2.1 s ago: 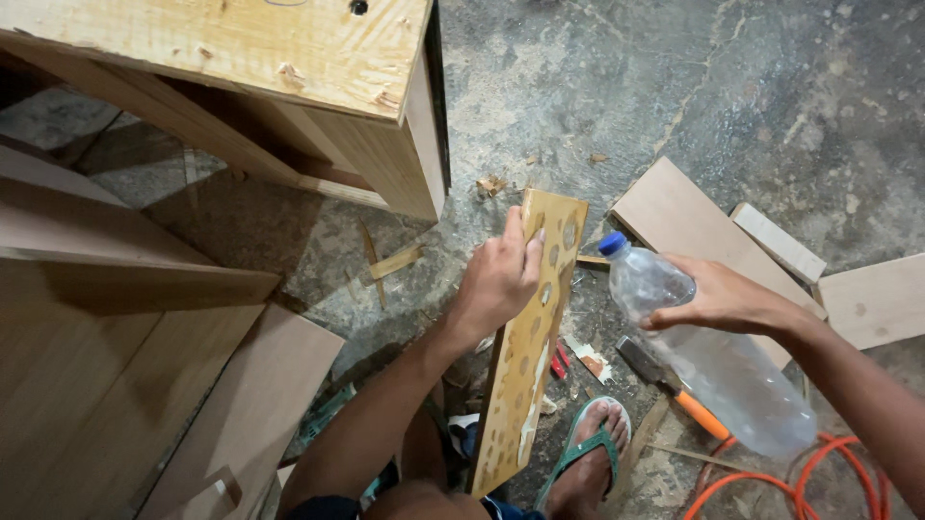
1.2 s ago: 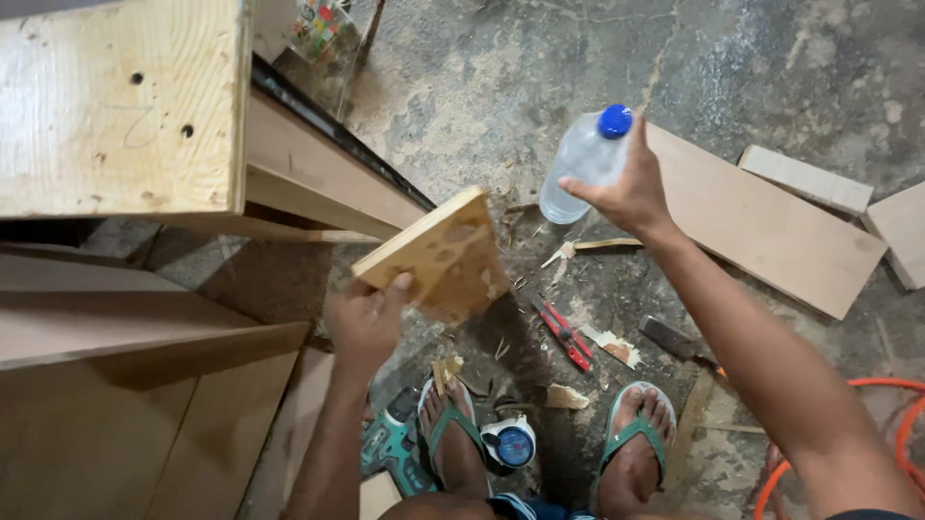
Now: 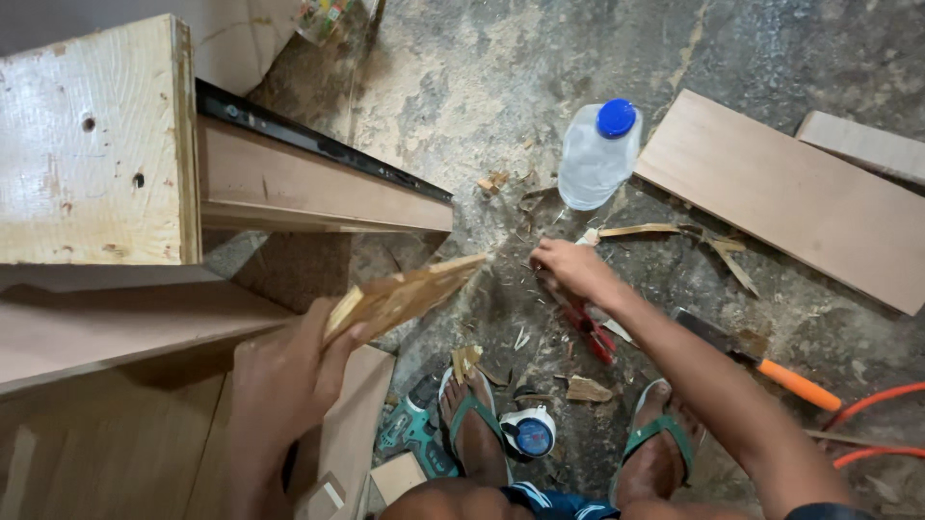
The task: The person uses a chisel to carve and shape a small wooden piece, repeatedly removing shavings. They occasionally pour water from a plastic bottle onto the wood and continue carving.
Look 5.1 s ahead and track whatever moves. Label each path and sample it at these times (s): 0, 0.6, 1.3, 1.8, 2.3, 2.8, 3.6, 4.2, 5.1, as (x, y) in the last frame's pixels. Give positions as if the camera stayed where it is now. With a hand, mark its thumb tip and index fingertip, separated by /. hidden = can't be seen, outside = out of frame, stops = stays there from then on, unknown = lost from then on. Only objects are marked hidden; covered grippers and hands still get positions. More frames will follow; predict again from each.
small yellowish plywood board: (405, 296) (406, 295) (292, 397) (236, 432) (254, 410) (331, 371) (350, 367) (370, 329) (462, 338)
red utility knife: (590, 329) (590, 329) (590, 329) (590, 329) (590, 329) (590, 329) (580, 320) (573, 314) (510, 316)
left hand: (357, 333)/(335, 320) (364, 329)/(344, 330) (259, 448)/(257, 435) (208, 485)/(211, 483) (223, 472)/(224, 455) (279, 420)/(292, 402) (296, 424)/(297, 436) (310, 378)/(288, 363) (425, 355)/(410, 359)
right hand: (550, 269)/(531, 263) (549, 261)/(546, 267) (519, 270)/(532, 263) (354, 281)/(336, 279) (456, 281)/(455, 287) (541, 276)/(548, 265) (441, 280)/(418, 259) (576, 337)/(588, 317) (531, 347)/(504, 320)

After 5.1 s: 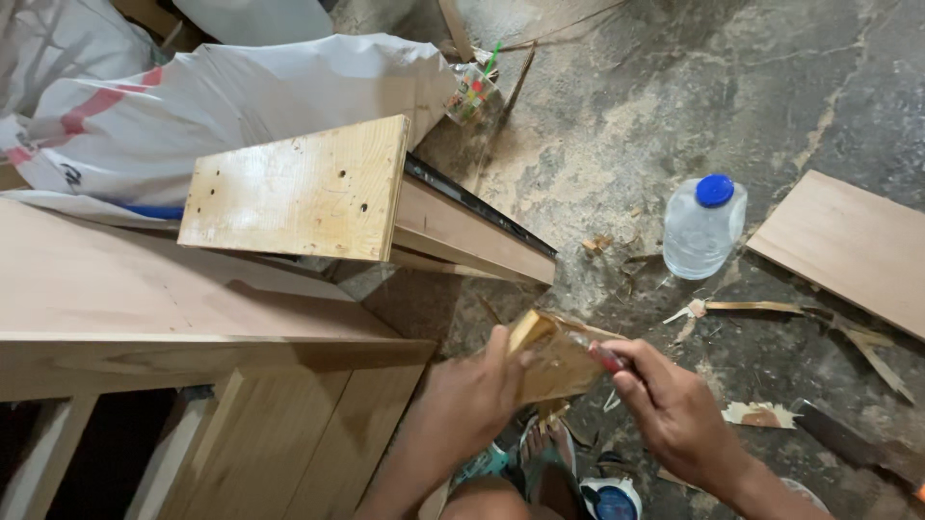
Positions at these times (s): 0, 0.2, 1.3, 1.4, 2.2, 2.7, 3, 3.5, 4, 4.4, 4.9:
small yellowish plywood board: (556, 358) (564, 359) (572, 357) (573, 357) (571, 359) (574, 358) (574, 359) (575, 357) (577, 356) (579, 356) (597, 357)
red utility knife: (603, 355) (604, 365) (593, 365) (594, 365) (598, 360) (596, 346) (601, 353) (597, 350) (597, 354) (612, 352) (623, 374)
left hand: (524, 366)/(510, 368) (534, 367)/(515, 369) (541, 369)/(524, 369) (542, 369)/(524, 370) (541, 369)/(526, 370) (545, 370)/(528, 372) (546, 371)/(529, 371) (543, 369)/(529, 368) (546, 370)/(530, 361) (551, 372)/(532, 369) (554, 365)/(542, 345)
right hand: (618, 376)/(596, 353) (619, 386)/(606, 362) (613, 386)/(606, 360) (613, 386)/(607, 358) (614, 387)/(614, 367) (620, 362)/(603, 381) (625, 370)/(603, 359) (616, 375)/(611, 372) (607, 381)/(619, 383) (622, 377)/(631, 383) (639, 399)/(641, 400)

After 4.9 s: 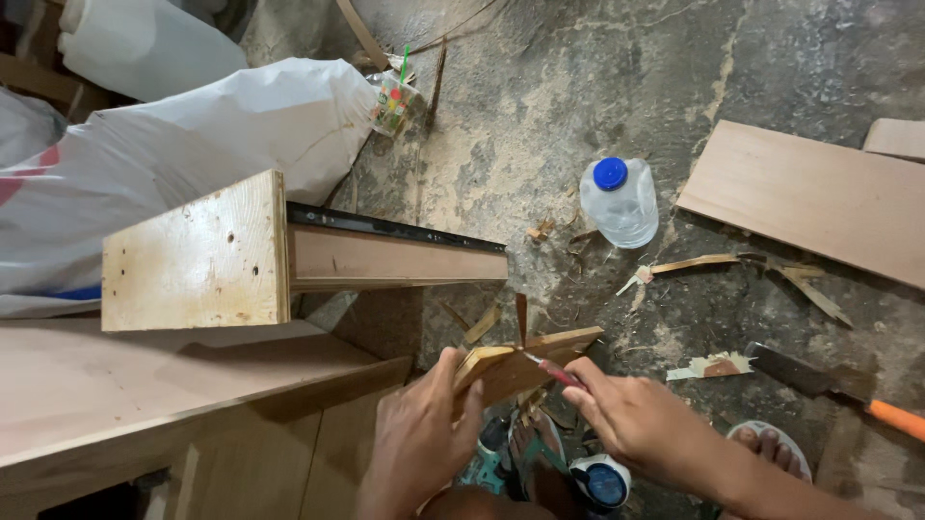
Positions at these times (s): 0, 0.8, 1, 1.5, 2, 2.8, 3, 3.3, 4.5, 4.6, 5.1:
small yellowish plywood board: (520, 367) (555, 354) (557, 353) (549, 354) (551, 368) (530, 366) (518, 368) (497, 383) (449, 429) (448, 431) (444, 436)
clear plastic bottle with blue cap: (619, 201) (619, 201) (619, 201) (619, 201) (619, 201) (619, 201) (619, 201) (619, 201) (568, 257) (566, 253) (568, 243)
red utility knife: (556, 373) (548, 393) (541, 386) (548, 386) (569, 386) (655, 335) (648, 324) (655, 343) stops
left hand: (478, 385)/(466, 367) (507, 384)/(493, 384) (511, 388)/(496, 384) (505, 385)/(492, 381) (516, 397)/(500, 390) (499, 393)/(470, 399) (477, 393)/(462, 385) (448, 410)/(428, 413) (404, 445)/(402, 419) stops
right hand: (569, 399)/(574, 397) (576, 414)/(577, 400) (564, 404)/(581, 400) (565, 408)/(581, 400) (592, 404)/(589, 414) (661, 355)/(671, 333) (655, 342)/(671, 297) (588, 262)/(655, 160) (517, 295)/(475, 293) (510, 299)/(471, 297) (501, 300)/(461, 306)

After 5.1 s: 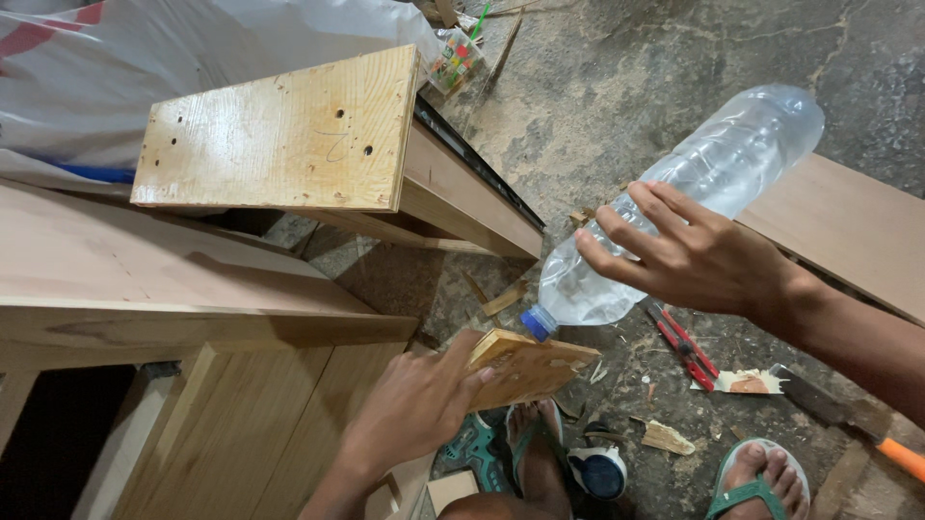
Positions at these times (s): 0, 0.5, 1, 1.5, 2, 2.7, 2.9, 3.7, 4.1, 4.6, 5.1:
small yellowish plywood board: (526, 368) (530, 367) (531, 355) (543, 325) (577, 303) (603, 302) (624, 303) (616, 312) (615, 313) stops
clear plastic bottle with blue cap: (679, 207) (687, 198) (638, 210) (678, 172) (696, 183) stops
red utility knife: (682, 345) (682, 345) (682, 345) (682, 345) (682, 345) (670, 342) (672, 333) (643, 354) (618, 359) (626, 355) (647, 357)
left hand: (484, 373)/(481, 347) (490, 374)/(485, 341) (484, 370)/(476, 340) (499, 338)/(486, 322) (540, 306)/(524, 291) (578, 300)/(565, 300) (601, 319)/(594, 308) (595, 350)/(575, 349) (594, 351)/(578, 346) (598, 357)/(578, 356) (596, 359)/(574, 359)
right hand: (618, 242)/(581, 236) (621, 233)/(581, 235) (620, 234)/(627, 167) (650, 187)/(707, 132) (691, 284)/(718, 260) (680, 362)/(671, 335) (699, 343)/(664, 318) (690, 361)/(654, 330) (655, 370)/(634, 334) (662, 373)/(648, 336) (687, 361)/(656, 346)

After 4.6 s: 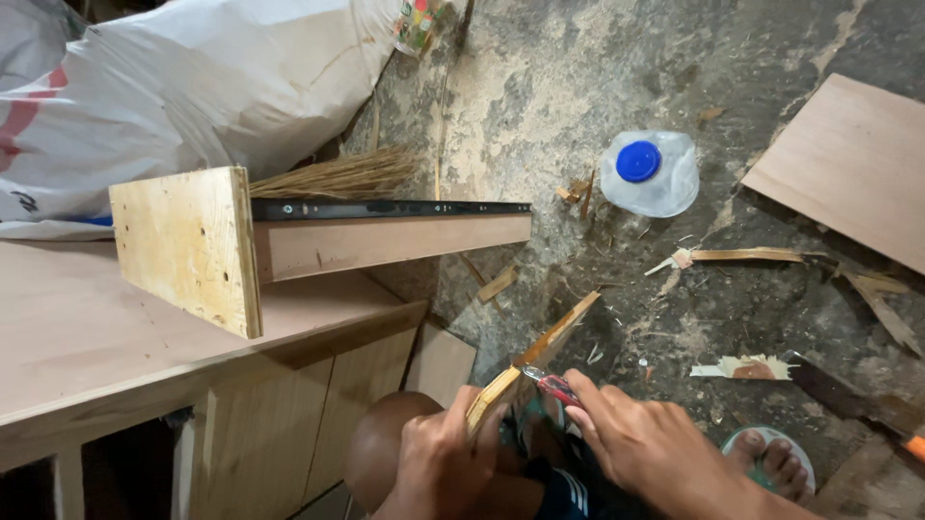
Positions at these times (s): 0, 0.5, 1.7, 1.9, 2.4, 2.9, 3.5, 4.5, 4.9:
red utility knife: (555, 386) (573, 390) (572, 384) (569, 385) (585, 382) (582, 382) (567, 381) (570, 379) (574, 383)
right hand: (572, 420)/(568, 373) (590, 414)/(573, 386) (588, 409)/(579, 373) (585, 411)/(576, 379) (600, 400)/(586, 386) (593, 408)/(592, 381) (576, 412)/(590, 391) (586, 398)/(580, 383) (588, 404)/(582, 384)

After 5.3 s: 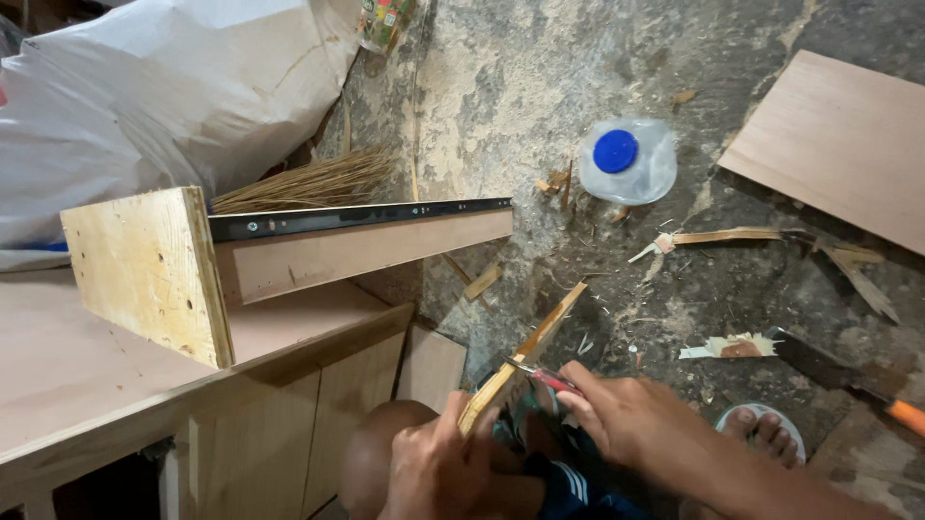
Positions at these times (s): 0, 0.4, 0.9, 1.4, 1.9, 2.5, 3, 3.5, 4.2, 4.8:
red utility knife: (551, 380) (580, 385) (566, 380) (570, 380) (552, 381) (568, 391) (574, 390) (561, 385) (562, 386) (576, 397)
left hand: (492, 416)/(469, 416) (493, 421)/(474, 415) (488, 418)/(467, 410) (494, 419)/(472, 410) (492, 419)/(470, 405) (502, 425)/(489, 420) (491, 424)/(480, 412) (497, 424)/(476, 418) (494, 428)/(476, 422) (496, 431)/(477, 426)
right hand: (565, 407)/(575, 395) (595, 403)/(585, 393) (578, 404)/(589, 388) (580, 396)/(576, 411) (568, 408)/(580, 393) (586, 421)/(601, 408) (585, 415)/(584, 402) (574, 416)/(588, 406) (568, 411)/(589, 399) (583, 421)/(594, 415)

